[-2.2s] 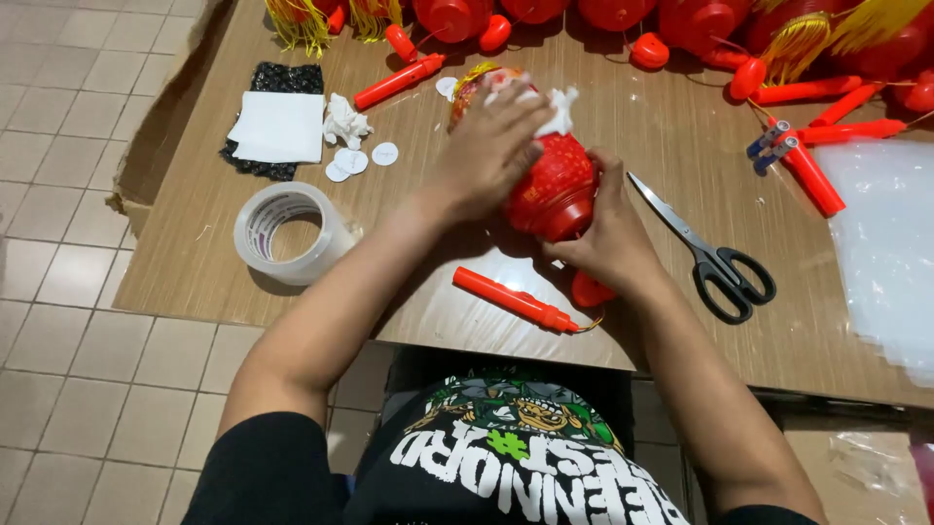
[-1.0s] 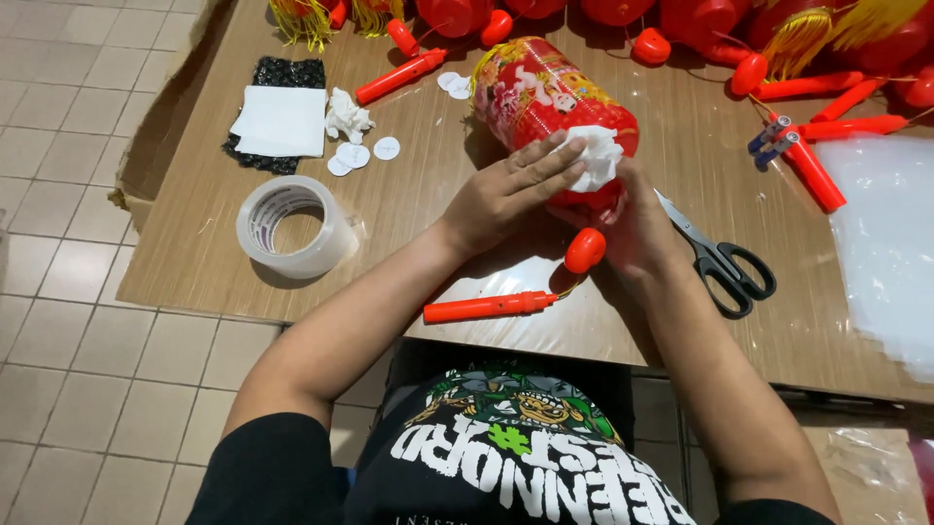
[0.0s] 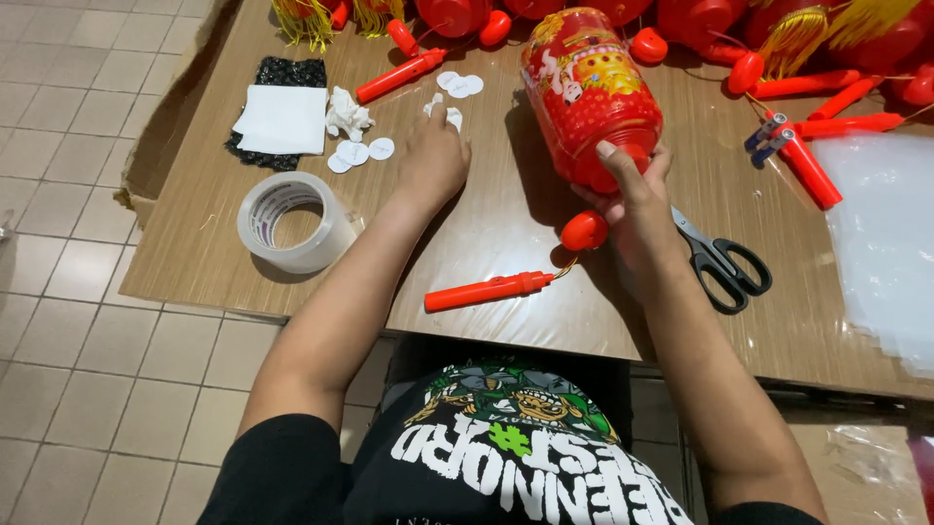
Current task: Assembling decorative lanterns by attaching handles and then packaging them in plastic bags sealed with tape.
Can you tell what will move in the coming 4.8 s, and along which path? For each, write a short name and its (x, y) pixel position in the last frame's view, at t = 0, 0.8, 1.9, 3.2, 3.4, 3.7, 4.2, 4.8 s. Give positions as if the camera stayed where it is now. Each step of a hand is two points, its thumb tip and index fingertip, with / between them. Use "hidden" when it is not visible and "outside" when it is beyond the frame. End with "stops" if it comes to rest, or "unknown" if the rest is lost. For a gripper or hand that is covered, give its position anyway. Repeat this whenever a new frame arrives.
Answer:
red decorated lantern: (591, 99) (580, 116) (615, 131) stops
red lantern handle stick: (487, 290) (523, 253) (524, 190) stops
white wiping tissue: (445, 112) (441, 135) stops
black-handled scissors: (709, 252) (709, 252) (724, 269) (240, 100) (267, 121) (264, 132) stops
left hand: (465, 139)/(448, 136) (495, 242)/(504, 226) (498, 239)/(516, 224) (247, 100)/(252, 97) (262, 113)/(262, 127) (257, 119)/(244, 126) (468, 149)/(470, 140) (516, 200)/(522, 203)
right hand: (599, 136)/(632, 130) (562, 195)/(637, 136) (714, 285)/(732, 275) (543, 237)/(555, 211) (610, 242)/(617, 219) (763, 207)/(780, 203) (838, 175)/(860, 164) (882, 201)/(879, 205)

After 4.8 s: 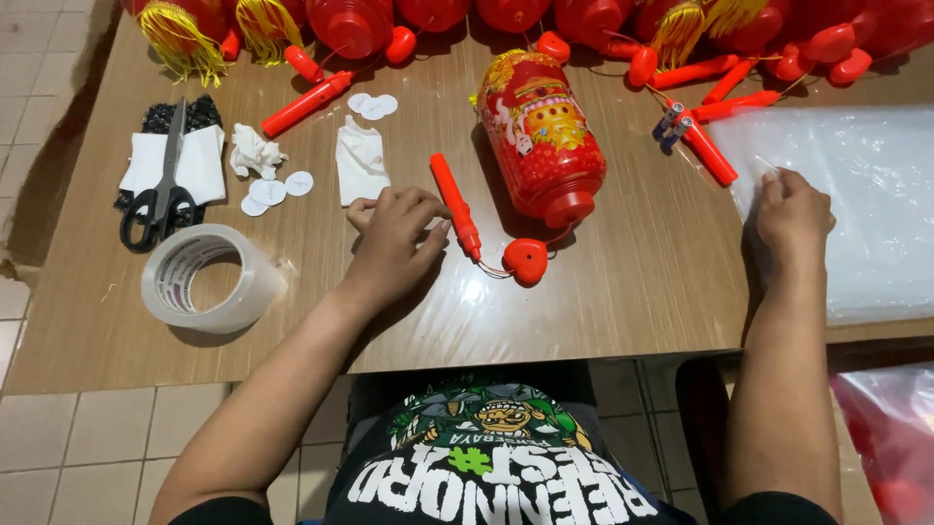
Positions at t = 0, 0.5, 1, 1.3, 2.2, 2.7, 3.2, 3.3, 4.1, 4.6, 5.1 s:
red decorated lantern: (540, 137) (540, 137) (540, 137) (540, 137) (540, 137) (540, 137) (558, 153) (560, 151) (559, 145) (604, 158) (687, 153)
red lantern handle stick: (455, 206) (455, 206) (455, 206) (455, 206) (447, 193) (565, 288) (650, 177) (650, 177) (632, 202) (664, 245) hidden
clear plastic bag: (832, 204) (818, 193) (774, 156) (452, 91) (440, 108) (434, 131) (424, 129) (425, 130) (428, 132) (425, 125) (419, 129)
left hand: (443, 224)/(450, 226) (445, 225)/(450, 220) (439, 221)/(444, 214) (385, 236)/(397, 211) (355, 178)/(325, 152) (351, 178)/(341, 146) (355, 178)/(349, 152) (356, 178)/(348, 152) (369, 180)/(356, 160) (435, 245)/(433, 199) (453, 261)/(463, 234)

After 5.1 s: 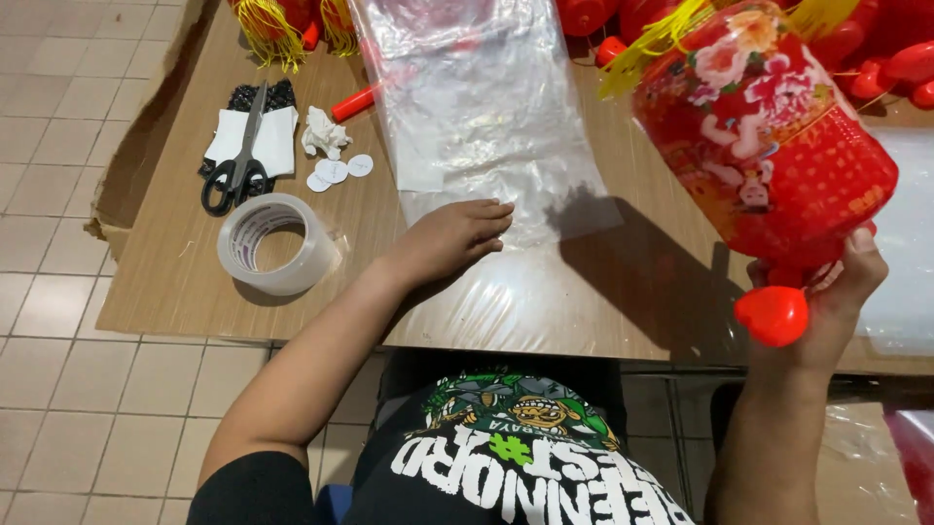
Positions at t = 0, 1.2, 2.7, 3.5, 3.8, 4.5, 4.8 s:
red decorated lantern: (759, 139) (603, 211) (572, 202) (558, 178) (555, 164) (547, 118) (534, 113)
red lantern handle stick: hidden (728, 210) (624, 196) (622, 172) (611, 160) (580, 100) (561, 83)
clear plastic bag: (482, 117) (523, 92) (519, 105) (538, 119) (542, 122) (569, 146) (557, 146)
left hand: (501, 246)/(513, 222) (557, 113)/(572, 114) (586, 230)/(593, 172) (590, 242)/(602, 203) (590, 225)/(613, 202) (682, 310)/(702, 285) (649, 300)/(678, 280)
right hand: (856, 239)/(825, 211) (627, 288)/(679, 256) (625, 221)/(621, 189) (555, 281)/(610, 189) (542, 266)/(585, 188) (523, 193)/(560, 120) (516, 173)/(552, 100)

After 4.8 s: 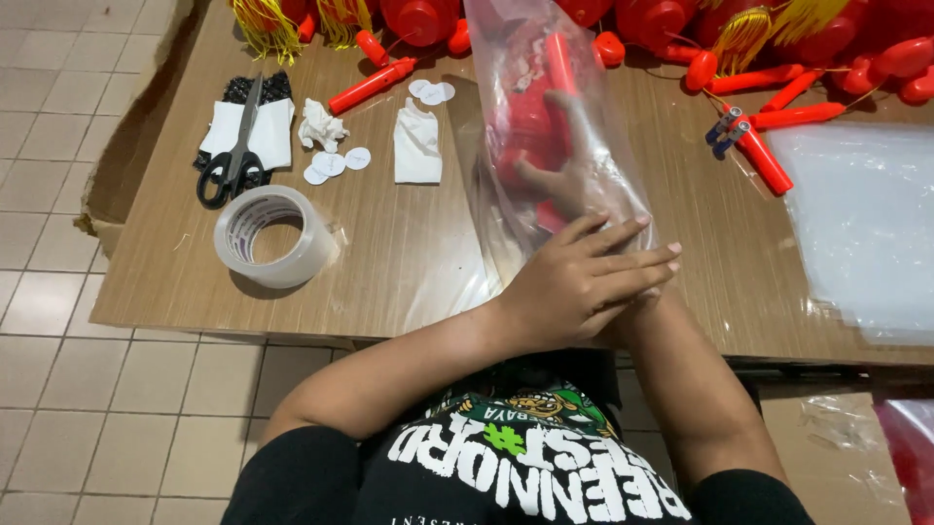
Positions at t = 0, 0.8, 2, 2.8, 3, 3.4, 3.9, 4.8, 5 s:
red decorated lantern: (533, 105) (530, 109) (533, 108) (526, 113) (532, 122) (537, 130) (528, 139) stops
red lantern handle stick: (560, 73) hidden (584, 176) stops
clear plastic bag: (555, 139) (529, 145) (546, 179) (538, 177) (543, 177) (543, 186) (543, 160) stops
left hand: (646, 289)/(675, 269) (580, 290)/(604, 261) (462, 241)/(496, 203) (426, 197)/(435, 207) (424, 196)/(432, 209) (459, 231)/(484, 212) (442, 212)/(448, 210) (441, 177)/(439, 204) (443, 183)/(442, 204)
right hand: (514, 166)/(550, 93) (515, 180)/(563, 105) (606, 361)/(579, 343) (648, 219)/(636, 211) (660, 230)/(654, 219) (612, 266)/(610, 222) (639, 235)/(616, 226) (650, 203)/(649, 213) (643, 205)/(642, 214)

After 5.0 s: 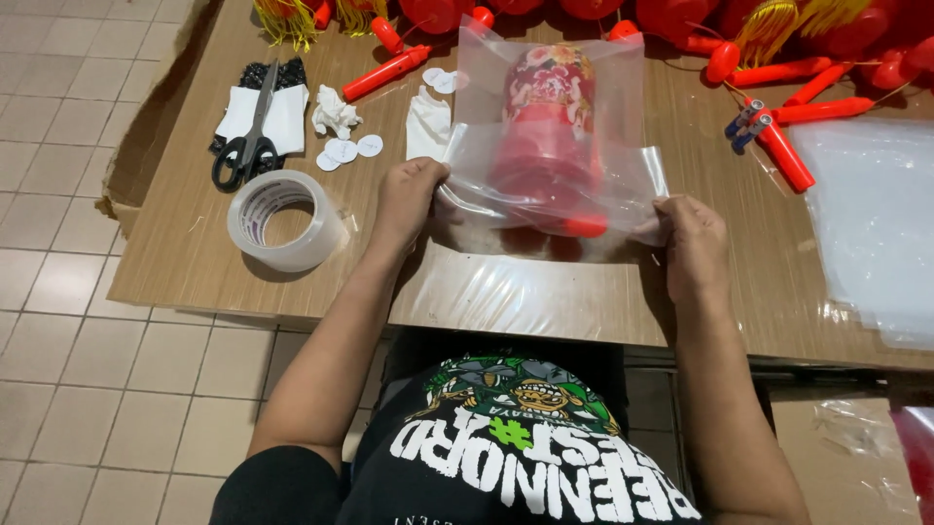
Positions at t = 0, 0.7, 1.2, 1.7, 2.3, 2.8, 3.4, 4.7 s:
roll of clear tape: (286, 220) (286, 220) (275, 218) (368, 246) (370, 264) (372, 260) (368, 271) (368, 269)
left hand: (453, 172)/(451, 193) (299, 169)/(263, 150) (320, 235)/(304, 232) (366, 257)/(344, 247) (368, 216)/(365, 223) (372, 209)/(365, 215) (330, 197)/(355, 239) (269, 217)/(359, 188)
right hand: (655, 198)/(654, 207) (677, 220)/(738, 219) (422, 304)/(422, 276) (369, 285)/(375, 266) (386, 302)/(385, 285) (389, 299)/(390, 284) (379, 237)/(381, 205) (358, 208)/(362, 209)

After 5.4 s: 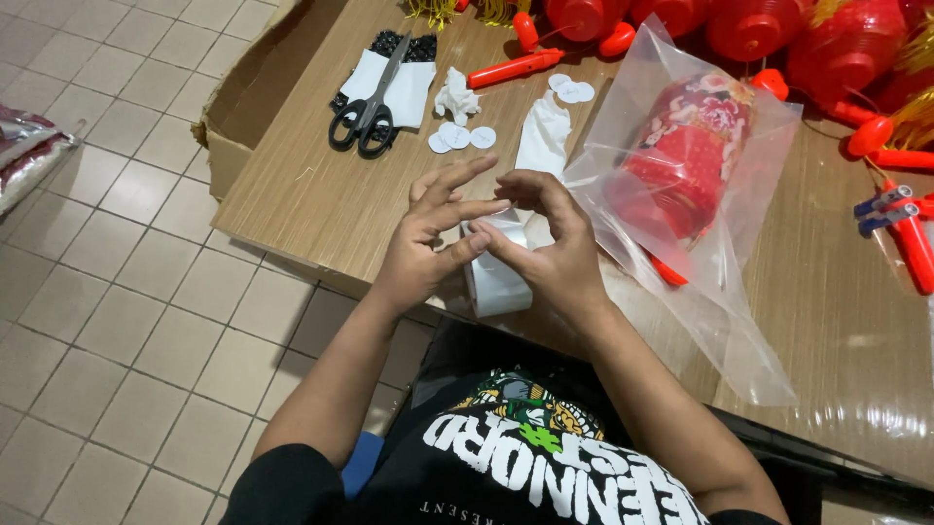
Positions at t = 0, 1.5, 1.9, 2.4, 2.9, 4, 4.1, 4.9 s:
black-handled scissors: (374, 102) (374, 102) (371, 96) (374, 83) (502, 6) (595, 179) (589, 177) (576, 173)
roll of clear tape: (498, 265) (480, 256) (455, 238) (459, 250) (463, 243) (466, 234) stops
left hand: (491, 240)/(506, 205) (493, 276)/(510, 258) (478, 279)/(493, 266) (480, 284)/(496, 272) (465, 245)/(483, 213) (405, 144)/(488, 168) stops
right hand: (474, 234)/(501, 178) (361, 99)/(359, 86) (337, 122)/(347, 120) (364, 126)/(377, 85) (461, 37)/(485, 23) (625, 217)/(605, 173) (615, 206)/(597, 171) (606, 210)/(588, 165)

